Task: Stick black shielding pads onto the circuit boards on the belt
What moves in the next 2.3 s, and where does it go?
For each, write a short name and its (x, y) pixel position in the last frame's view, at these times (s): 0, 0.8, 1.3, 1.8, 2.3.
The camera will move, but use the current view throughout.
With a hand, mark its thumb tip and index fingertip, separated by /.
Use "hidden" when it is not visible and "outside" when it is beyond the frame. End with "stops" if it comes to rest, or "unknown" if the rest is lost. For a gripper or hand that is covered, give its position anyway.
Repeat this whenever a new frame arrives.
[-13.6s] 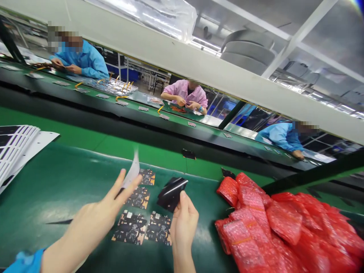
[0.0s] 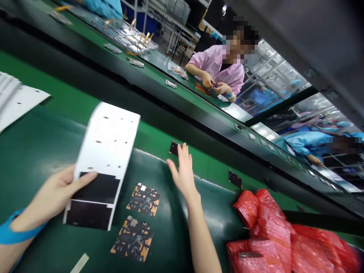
white backing sheet of black pads: (102, 165) (145, 223) (141, 245) (138, 252) (140, 213)
circuit board: (176, 149) (194, 173) stops
black shielding pad: (176, 149) (194, 173) stops
black shielding pad: (98, 187) (138, 250) outside outside (196, 227)
left hand: (103, 174)/(103, 167) (137, 260)/(135, 265) outside outside (118, 255)/(127, 220)
right hand: (165, 162)/(173, 147) outside/(142, 256) outside outside (208, 238)/(188, 234)

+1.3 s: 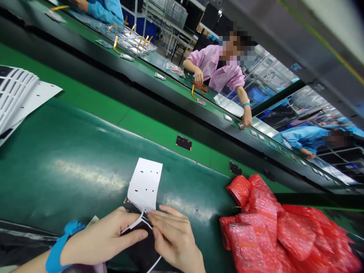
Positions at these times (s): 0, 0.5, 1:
white backing sheet of black pads: (142, 201) (140, 207) (141, 177)
black shielding pad: (143, 221) (144, 229) (188, 193)
left hand: (147, 229)/(139, 238) (143, 239)/(142, 242) (124, 206)/(131, 178)
right hand: (155, 229)/(143, 218) (150, 236)/(136, 235) (197, 199)/(181, 198)

